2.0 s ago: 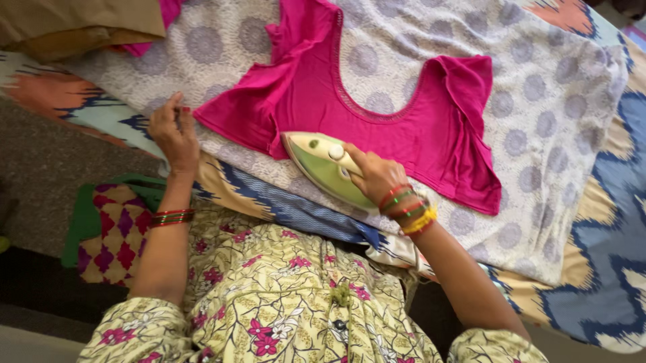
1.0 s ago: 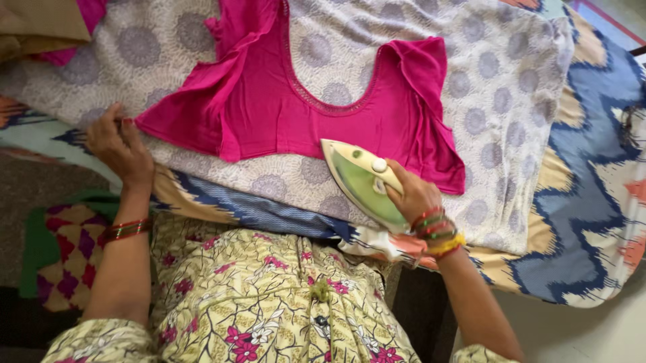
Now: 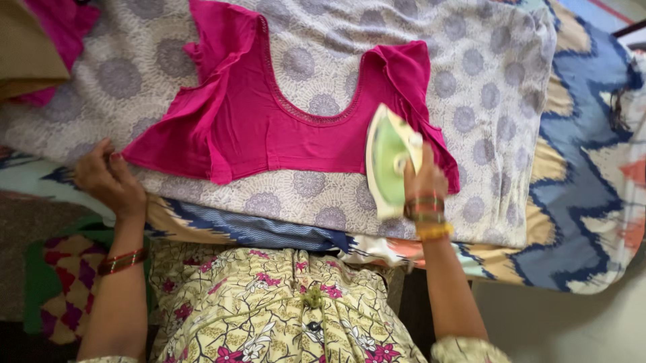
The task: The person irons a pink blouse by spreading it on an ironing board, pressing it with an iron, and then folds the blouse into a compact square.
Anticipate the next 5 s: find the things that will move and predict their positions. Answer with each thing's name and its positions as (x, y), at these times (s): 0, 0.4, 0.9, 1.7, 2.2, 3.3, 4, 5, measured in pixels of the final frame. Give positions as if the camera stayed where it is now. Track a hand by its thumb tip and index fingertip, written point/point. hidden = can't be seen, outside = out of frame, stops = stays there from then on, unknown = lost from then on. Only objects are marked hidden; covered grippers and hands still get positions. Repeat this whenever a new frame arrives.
pink blouse: (301, 141) (301, 141) (301, 141) (301, 141) (301, 141) (286, 143) (303, 131) (298, 144)
green and white iron: (394, 159) (399, 149) (371, 169) (285, 178) (425, 222) (524, 177) (522, 189) (522, 189)
left hand: (113, 157)/(112, 144) (115, 161)/(113, 151) (111, 159)/(108, 145) (107, 145)/(92, 133) (110, 143)/(97, 132) (119, 127)/(107, 122) (227, 181)/(229, 170) (222, 181)/(215, 172)
right hand: (407, 161)/(426, 143) (413, 150)/(432, 134) (386, 170)/(402, 150) (301, 176)/(293, 149) (446, 234)/(451, 222) (501, 190)/(534, 191) (304, 144)/(308, 137) (265, 98)/(275, 95)

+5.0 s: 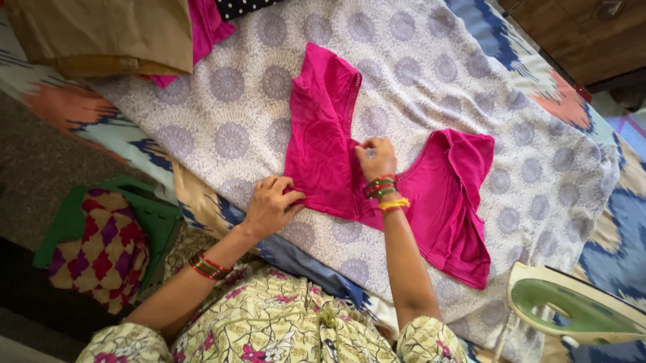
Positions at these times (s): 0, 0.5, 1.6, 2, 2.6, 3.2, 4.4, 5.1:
pink blouse: (363, 192) (370, 175) (365, 181) (363, 199) (363, 199) (382, 208) (378, 198) (382, 217)
left hand: (303, 207)/(301, 198) (304, 184)/(297, 178) (291, 76)/(282, 56) (333, 77)/(335, 52) (400, 164)/(397, 162) (452, 164)/(437, 160) (441, 125)/(444, 109) (409, 189)/(421, 181)
right hand: (356, 147)/(365, 147) (366, 97)/(366, 96) (368, 88)/(379, 77) (355, 113)/(376, 90) (457, 255)/(462, 251) (469, 261)/(476, 267) (406, 236)/(409, 224) (411, 255)/(429, 238)

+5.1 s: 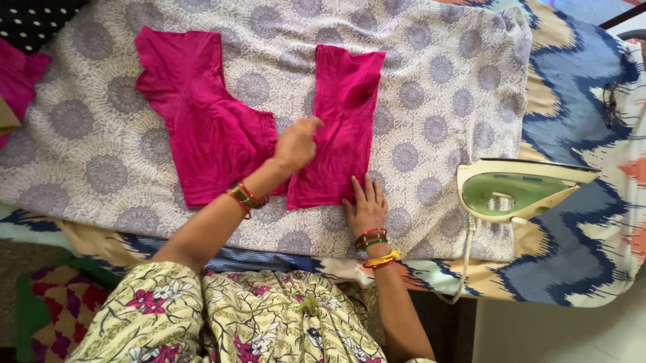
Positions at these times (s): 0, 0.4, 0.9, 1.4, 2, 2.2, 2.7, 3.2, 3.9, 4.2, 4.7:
pink blouse: (301, 176) (282, 150) stops
green and white iron: (515, 190) (515, 190) (511, 159) (358, 158) (342, 90) (344, 77) (341, 91) (348, 169) (340, 155) (369, 199) (358, 194)
left hand: (312, 139)/(320, 125) (301, 141)/(303, 131) (351, 240)/(355, 225) (319, 224)/(322, 198) (316, 227)/(319, 207) (315, 225)/(318, 208) (315, 227)/(316, 210) (315, 229)/(314, 213) (313, 230)/(312, 214) (310, 230)/(309, 212) (310, 227)/(307, 210)
right hand: (345, 200)/(354, 177) (433, 201)/(454, 200) (499, 179)/(516, 179) (376, 149)/(385, 135) (354, 74)/(365, 69) (354, 57)/(368, 54) (350, 72)/(364, 66) (359, 163)/(374, 146) (354, 146)/(364, 131) (382, 197)/(398, 184) (369, 192)/(386, 175)

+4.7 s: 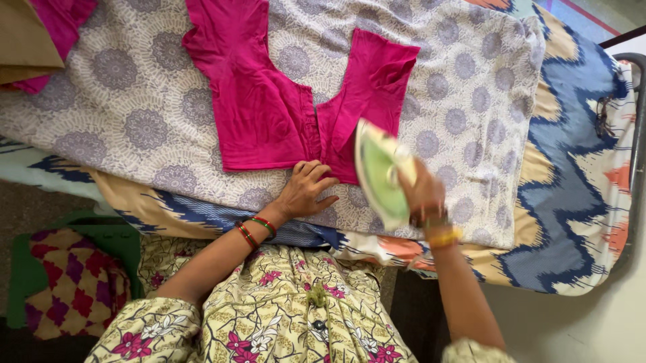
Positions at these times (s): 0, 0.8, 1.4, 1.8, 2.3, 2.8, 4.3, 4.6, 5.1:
green and white iron: (385, 171) (367, 159) (286, 125) (270, 67) (271, 86) (275, 81) (270, 46) (273, 33) (273, 41)
left hand: (336, 198)/(335, 181) (300, 155)/(295, 135) (237, 139)/(234, 137) (183, 68)/(182, 69) outside (244, 2)/outside outside outside outside
right hand: (396, 170)/(412, 156) (379, 153)/(390, 141) (298, 115)/(313, 104) (275, 49)/(291, 42) (280, 73)/(296, 62) (288, 73)/(304, 58) (276, 31)/(291, 24) (279, 15)/(296, 9) (277, 21)/(295, 10)

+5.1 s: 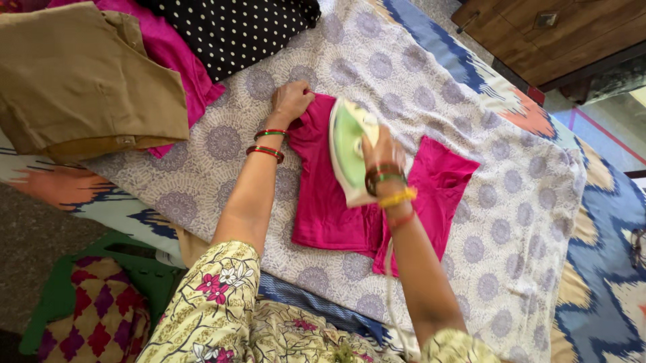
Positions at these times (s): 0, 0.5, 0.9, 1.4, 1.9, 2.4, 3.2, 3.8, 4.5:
green and white iron: (354, 149) (349, 134) (343, 169) (332, 172) (313, 201) (344, 248) (325, 255) (445, 314) (450, 258)
left hand: (312, 94)/(307, 90) (310, 95)/(306, 91) (310, 94)/(305, 91) (299, 83)/(286, 63) (250, 110)/(253, 115) (246, 134)/(243, 137) (245, 142)/(242, 141) (247, 151)/(243, 150) (245, 163)/(245, 158)
right hand: (363, 137)/(379, 129) (359, 120)/(374, 116) (353, 163)/(367, 158) (341, 155)/(358, 149) (322, 184)/(339, 175) (354, 235)/(370, 226) (338, 246)/(351, 227) (449, 304)/(463, 289) (457, 245)/(469, 237)

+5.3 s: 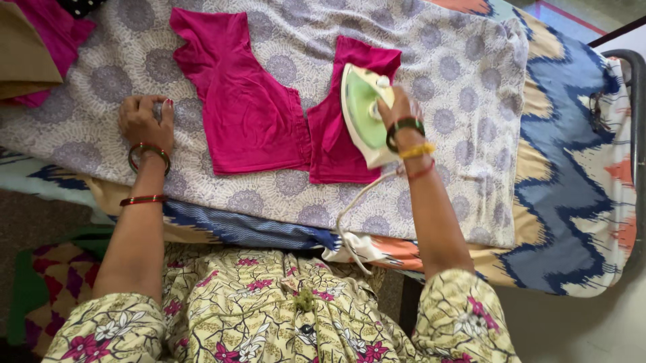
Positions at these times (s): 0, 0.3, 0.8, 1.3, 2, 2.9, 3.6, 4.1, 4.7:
pink blouse: (305, 126) (305, 126) (305, 126) (305, 126) (288, 124) (287, 127) (312, 112) (369, 53) (315, 162)
green and white iron: (369, 113) (379, 189) (484, 182) (472, 169) stops
left hand: (168, 107)/(164, 106) (169, 108)/(165, 107) (158, 82)/(153, 81) (213, 27)/(212, 18) (217, 13)/(212, 8) (208, 9)/(198, 0) outside unknown
right hand: (377, 102)/(389, 90) (390, 184)/(403, 172) (499, 169)/(523, 172) (366, 64)/(369, 57) (362, 56)/(368, 56) (352, 60)/(364, 56) (432, 19)/(438, 8) outside outside

